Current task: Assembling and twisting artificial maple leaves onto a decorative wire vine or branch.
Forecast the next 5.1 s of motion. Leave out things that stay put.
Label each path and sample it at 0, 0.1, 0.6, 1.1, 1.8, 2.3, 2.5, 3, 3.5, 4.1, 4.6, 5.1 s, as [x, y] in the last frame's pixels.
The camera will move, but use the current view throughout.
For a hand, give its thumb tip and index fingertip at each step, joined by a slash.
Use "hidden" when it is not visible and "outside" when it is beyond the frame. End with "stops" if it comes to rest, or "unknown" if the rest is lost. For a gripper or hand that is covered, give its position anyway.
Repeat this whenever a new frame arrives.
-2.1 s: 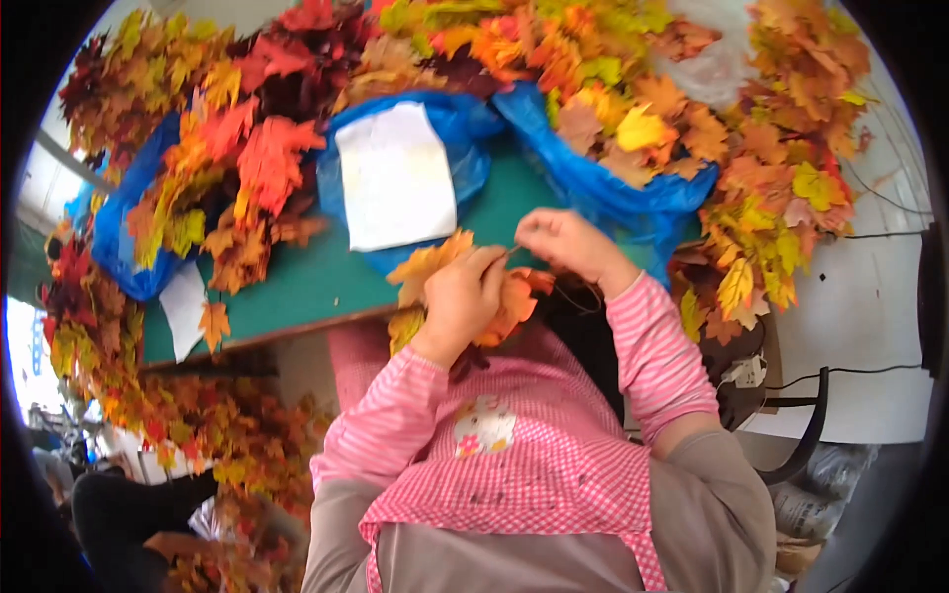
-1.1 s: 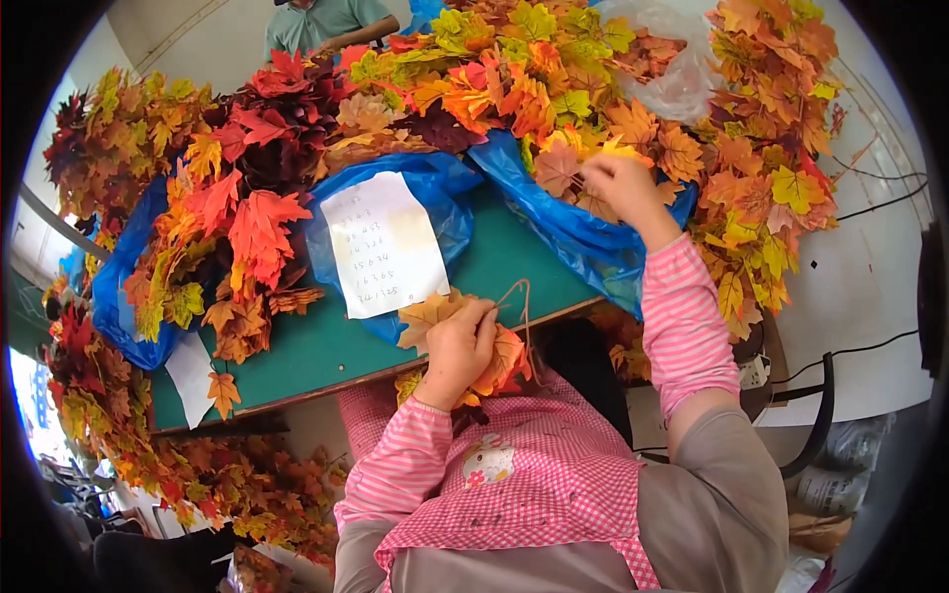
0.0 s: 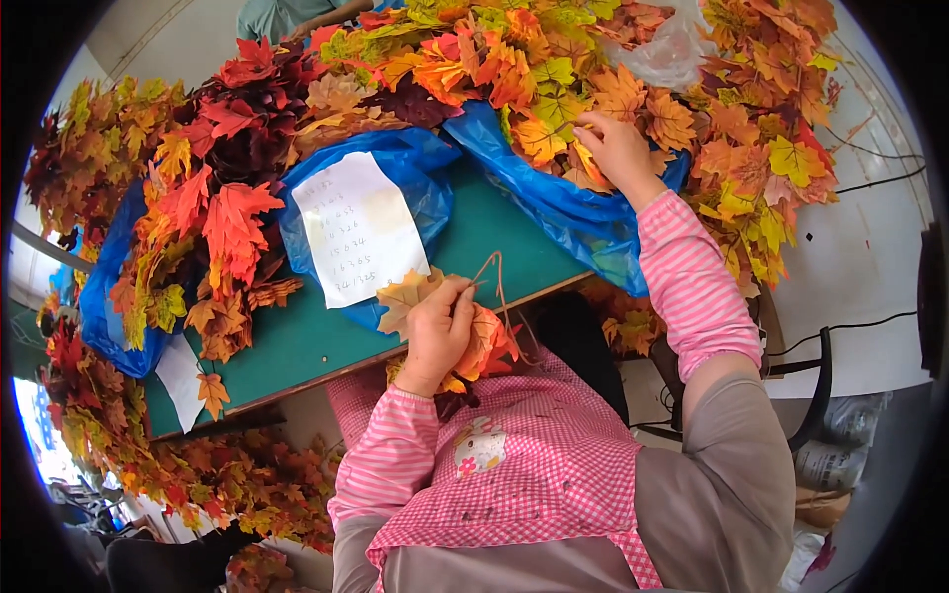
brown wire vine with maple leaves: [472, 334] [472, 335] [472, 331] [464, 335] [477, 327] [479, 329] [479, 328] [478, 328] [476, 332] [474, 337] [479, 340] [479, 357]
yellow maple leaf sprig with orange tips: hidden hidden [605, 118] [511, 329] [515, 302] [515, 302] [514, 301] [516, 300] [507, 309] [512, 317] stops
left hand: [470, 295]/[470, 285] [471, 294]/[469, 285] [471, 289]/[473, 282] [488, 288]/[481, 288] [469, 280]/[468, 276] [470, 281]/[470, 276] [467, 280]/[469, 277] [467, 281]/[469, 279] [472, 284]/[474, 280] [475, 283]/[477, 277] [472, 293]/[467, 277] [479, 289]/[481, 287]
right hand: [577, 131]/[581, 126] [577, 127]/[579, 123] [620, 81]/[620, 79] [480, 288]/[478, 282] [497, 265]/[490, 261] [496, 266]/[488, 263] [496, 265]/[489, 262] [497, 266]/[490, 263] [492, 275]/[485, 269] [498, 272]/[498, 265] [496, 266]/[490, 267] [498, 283]/[495, 284]

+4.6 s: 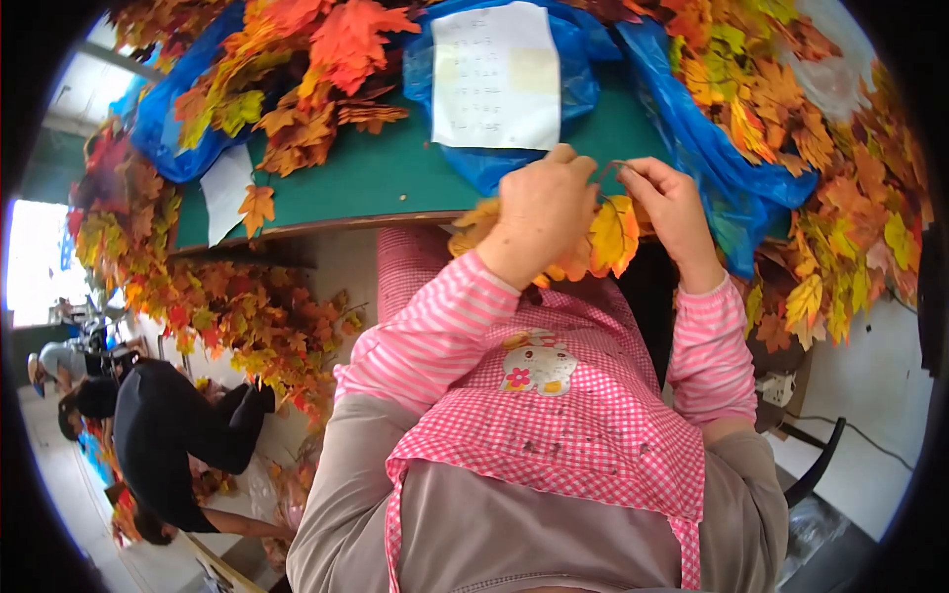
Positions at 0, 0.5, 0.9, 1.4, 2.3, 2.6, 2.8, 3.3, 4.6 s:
brown wire vine with maple leaves: [575, 240] [569, 257] [565, 261] [572, 246] [576, 245] [580, 251] [585, 255] [581, 260] [568, 261]
yellow maple leaf sprig with orange tips: [614, 234] [615, 234] [605, 255] [607, 216] [610, 214] [618, 214] [626, 224] [617, 235] hidden
yellow-green maple leaf sprig: hidden hidden hidden hidden [755, 75] [782, 85] [706, 182] [655, 202] [606, 233]
left hand: [588, 190]/[588, 173] [598, 189]/[598, 189] [599, 203]/[594, 205] [590, 188]/[585, 194] [592, 188]/[589, 193] [595, 187]/[588, 186] [600, 195]/[595, 188] [604, 198]/[600, 192] [597, 186]/[592, 185]
right hand: [624, 174]/[616, 173] [622, 190]/[617, 191] [618, 189]/[609, 184] [742, 113]/[740, 106] [773, 54]/[773, 55] [806, 62]/[799, 60] [708, 117]/[704, 117] [659, 140]/[658, 137] [616, 194]/[615, 187]

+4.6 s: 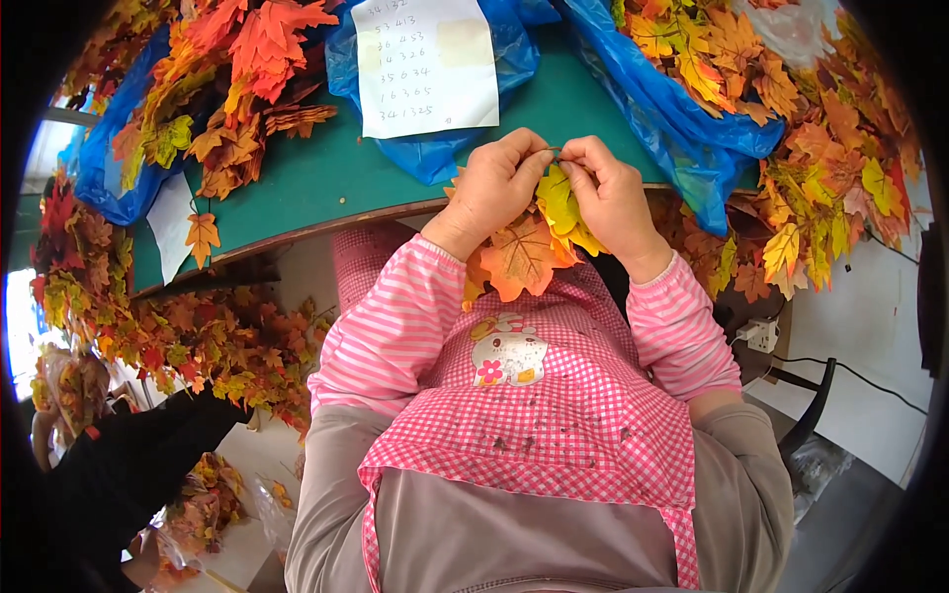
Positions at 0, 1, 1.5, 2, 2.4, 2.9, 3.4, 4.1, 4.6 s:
yellow-green maple leaf sprig: [564, 205] [588, 207] [564, 231] [563, 207] [560, 216] [530, 236] [553, 211] [545, 202] [549, 217]
yellow-orange maple leaf sprig: hidden hidden hidden hidden hidden [710, 71] [672, 61] [746, 81] [610, 202]
left hand: [547, 157]/[542, 156] [547, 169]/[546, 173] [535, 193]/[532, 188] [522, 160]/[523, 150] [547, 155]/[544, 166] [533, 146]/[532, 152] [538, 149]/[538, 148] [523, 139]/[523, 143] [532, 152]/[532, 150]
right hand: [569, 163]/[568, 155] [572, 140]/[552, 155] [585, 183]/[578, 185] [570, 148]/[565, 154] [561, 148]/[559, 140] [568, 219]/[549, 207] [675, 41]/[677, 42] [771, 17]/[770, 9] [593, 150]/[582, 139]

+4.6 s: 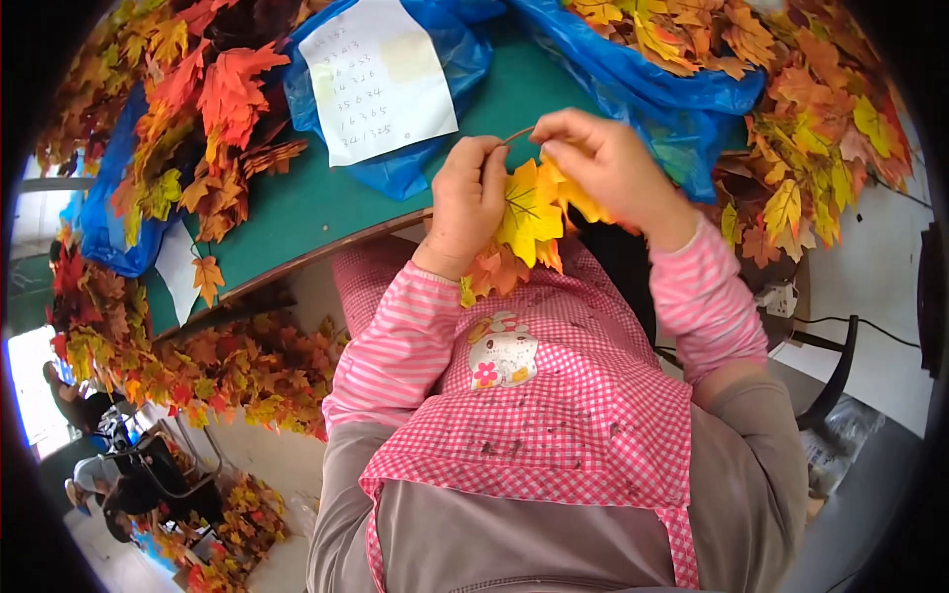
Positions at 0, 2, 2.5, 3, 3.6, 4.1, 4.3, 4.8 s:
brown wire vine with maple leaves: [512, 230] [476, 225] [446, 228] [477, 213] [512, 238] [512, 221] [519, 211] [522, 213]
yellow-green maple leaf sprig: [526, 212] [477, 225] [439, 230] hidden hidden hidden hidden hidden
yellow-orange maple leaf sprig: [575, 190] [517, 160] [488, 185] [521, 164] [545, 230] [544, 180] [548, 171] [548, 173]
left hand: [498, 150]/[499, 148] [470, 164]/[474, 159] [428, 174]/[427, 166] [470, 160]/[474, 145] [526, 171]/[527, 183] [513, 146]/[507, 146] stops
right hand: [556, 138]/[543, 128] [585, 160]/[581, 134] [583, 117]/[569, 110] [585, 78]/[572, 74] [579, 100]/[571, 94] [534, 82]/[529, 74] outside outside

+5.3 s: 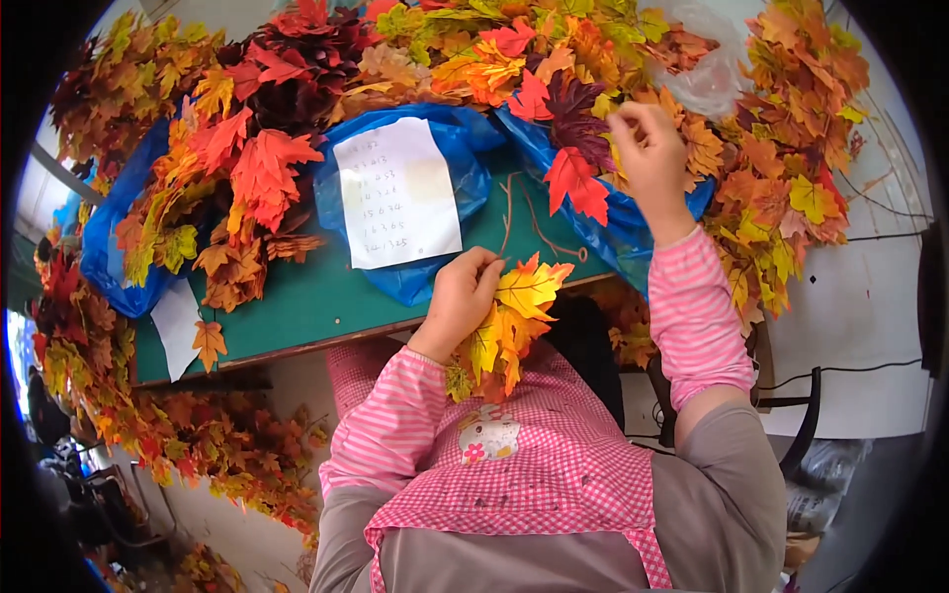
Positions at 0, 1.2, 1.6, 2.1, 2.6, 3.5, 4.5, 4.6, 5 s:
brown wire vine with maple leaves: [504, 323] [503, 315] [481, 310] [491, 322] [500, 318] [503, 329] [512, 326] stops
yellow-orange maple leaf sprig: [531, 289] [526, 277] [493, 241] [510, 282] [517, 277] [532, 293] [532, 310] stops
burgundy and red maple leaf sprig: [577, 148] [593, 82] [490, 203] [491, 205] [501, 210] [529, 254] [541, 293] stops
burgundy and red maple leaf sprig: [552, 98] hidden hidden [528, 229] [570, 185] [646, 103] stops
left hand: [499, 266]/[495, 267] [491, 260]/[490, 262] [473, 236]/[489, 234] [486, 238]/[488, 242] [484, 245]/[489, 250] [508, 271]/[504, 262] stops
right hand: [607, 123]/[617, 117] [608, 104]/[615, 97] [520, 260]/[516, 249] [520, 268]/[507, 252] [603, 121]/[610, 110] [535, 228]/[525, 215] [539, 262]/[533, 255] stops

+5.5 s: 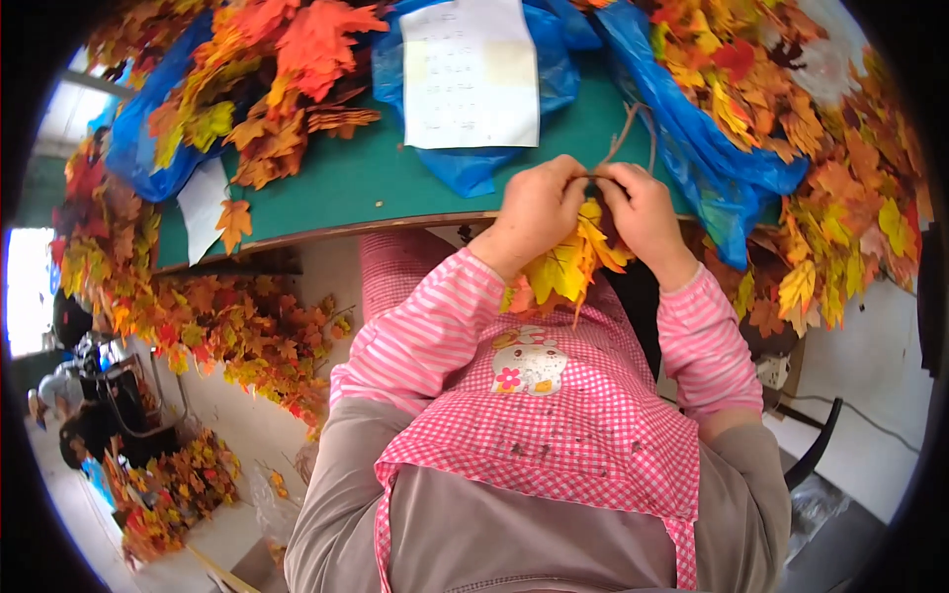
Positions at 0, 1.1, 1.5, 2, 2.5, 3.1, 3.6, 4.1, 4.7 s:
brown wire vine with maple leaves: [571, 249] [543, 245] [539, 242] [557, 234] [566, 241] [573, 228] stops
burgundy and red maple leaf sprig: [608, 219] [584, 232] [570, 212] [588, 223] [597, 234] [598, 214] [595, 212] [596, 219] [598, 222]
left hand: [581, 181]/[580, 172] [552, 160]/[551, 155] [512, 160]/[525, 151] [558, 184]/[557, 176] [573, 175]/[566, 174] [565, 170]/[561, 167] [560, 167]/[557, 168] [560, 177]/[559, 175] [562, 178]/[563, 174]
right hand: [603, 180]/[598, 172] [588, 186]/[583, 181] [615, 153]/[603, 141] [665, 145]/[669, 127] [599, 180]/[598, 155] [684, 140]/[676, 135] [657, 13]/outside outside unknown

